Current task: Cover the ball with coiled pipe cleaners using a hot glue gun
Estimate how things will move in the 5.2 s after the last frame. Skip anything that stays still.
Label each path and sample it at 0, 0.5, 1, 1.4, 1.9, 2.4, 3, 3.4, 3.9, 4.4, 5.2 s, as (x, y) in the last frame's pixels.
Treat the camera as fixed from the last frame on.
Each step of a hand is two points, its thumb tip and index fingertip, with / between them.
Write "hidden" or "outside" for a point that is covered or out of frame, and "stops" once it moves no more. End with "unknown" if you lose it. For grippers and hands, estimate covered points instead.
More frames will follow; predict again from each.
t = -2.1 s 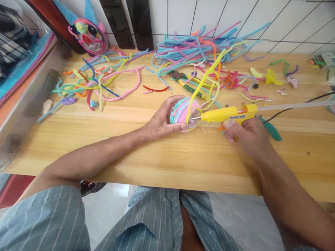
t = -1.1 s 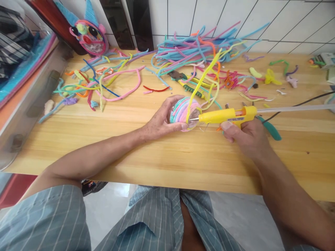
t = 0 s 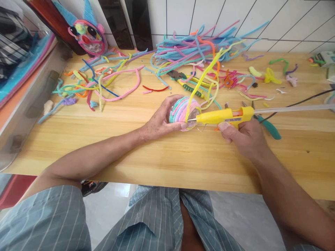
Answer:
yellow pipe cleaner: (202, 79) (200, 80) (198, 79) (197, 77) (195, 75) (195, 75) (196, 75) (194, 74) (193, 74) stops

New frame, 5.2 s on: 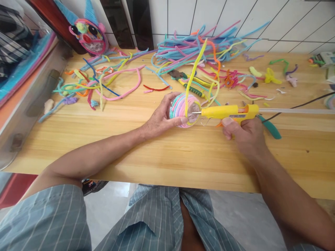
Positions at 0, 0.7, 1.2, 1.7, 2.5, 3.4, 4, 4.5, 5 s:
yellow hot glue gun: (233, 112) (229, 114) (231, 113) (233, 112) (230, 112) stops

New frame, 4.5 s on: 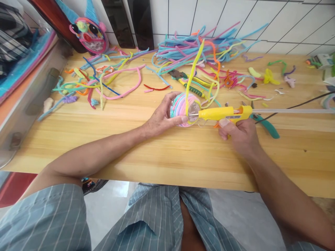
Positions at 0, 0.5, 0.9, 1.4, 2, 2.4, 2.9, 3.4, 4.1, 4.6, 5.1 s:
yellow hot glue gun: (229, 114) (229, 112) (230, 112) (231, 110) (231, 110) (233, 109) (284, 111) (319, 111) (304, 120) stops
yellow pipe cleaner: (192, 73) (192, 73) (192, 73) (192, 73) (191, 73) (192, 72) (192, 76) (189, 76) (213, 87) (218, 100) (219, 102)
right hand: (214, 118)/(227, 138) (219, 117)/(227, 135) (219, 116)/(228, 133) (219, 115)/(229, 133) (219, 114)/(229, 132) (219, 113)/(228, 130) unknown

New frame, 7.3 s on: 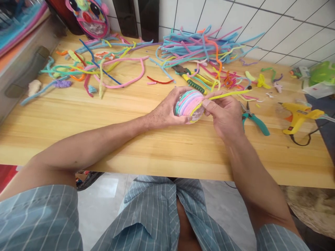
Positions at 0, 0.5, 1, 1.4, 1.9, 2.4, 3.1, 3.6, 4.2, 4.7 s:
yellow pipe cleaner: (219, 97) (220, 101) (221, 98) (221, 80) (222, 79) (221, 79) (215, 72) (215, 72) (220, 88) (217, 98)
left hand: (192, 123)/(193, 91) (192, 123)/(193, 90) (191, 122)/(191, 91) (190, 121)/(190, 90) (190, 121)/(189, 90) (190, 122)/(190, 90) (189, 115)/(187, 85) (188, 113)/(187, 86) (191, 119)/(190, 90) (190, 119)/(191, 89)
right hand: (199, 100)/(204, 101) (196, 100)/(203, 102) (196, 100)/(204, 101) (201, 99)/(206, 98) (215, 91)/(215, 105) (218, 88)/(224, 106) (190, 113)/(201, 91) (184, 116)/(194, 92) (190, 104)/(196, 95) (196, 103)/(200, 103)

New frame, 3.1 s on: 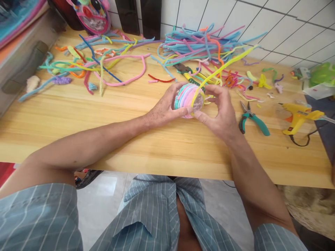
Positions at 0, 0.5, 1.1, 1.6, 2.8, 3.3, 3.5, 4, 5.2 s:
yellow pipe cleaner: (218, 71) (218, 71) (223, 87) (220, 98) (225, 98) (221, 100) (222, 100) (224, 104) (218, 102)
left hand: (191, 115)/(189, 84) (190, 112)/(189, 85) (193, 118)/(192, 89) (192, 118)/(193, 88) (190, 121)/(193, 87) (191, 122)/(193, 86) (192, 121)/(193, 87) (192, 117)/(193, 88) (192, 111)/(190, 90)
right hand: (192, 113)/(203, 90) (185, 115)/(197, 91) (192, 103)/(198, 94) (198, 102)/(202, 103) (196, 102)/(201, 101) (196, 103)/(201, 101) (195, 103)/(201, 102) (197, 103)/(201, 103) (199, 102)/(203, 102)

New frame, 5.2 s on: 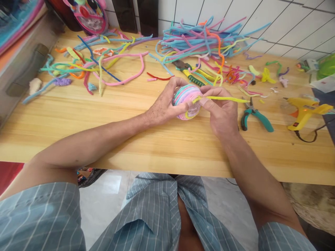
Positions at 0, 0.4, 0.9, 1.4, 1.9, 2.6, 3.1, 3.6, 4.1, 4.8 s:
yellow pipe cleaner: (218, 98) (216, 99) (216, 100) (216, 99) (216, 100) (210, 102) (213, 101) (211, 100) stops
right hand: (199, 99)/(202, 99) (197, 100)/(201, 100) (196, 99)/(200, 102) (196, 98)/(200, 101) (194, 100)/(199, 103) (194, 100)/(198, 104) (194, 100)/(200, 104) stops

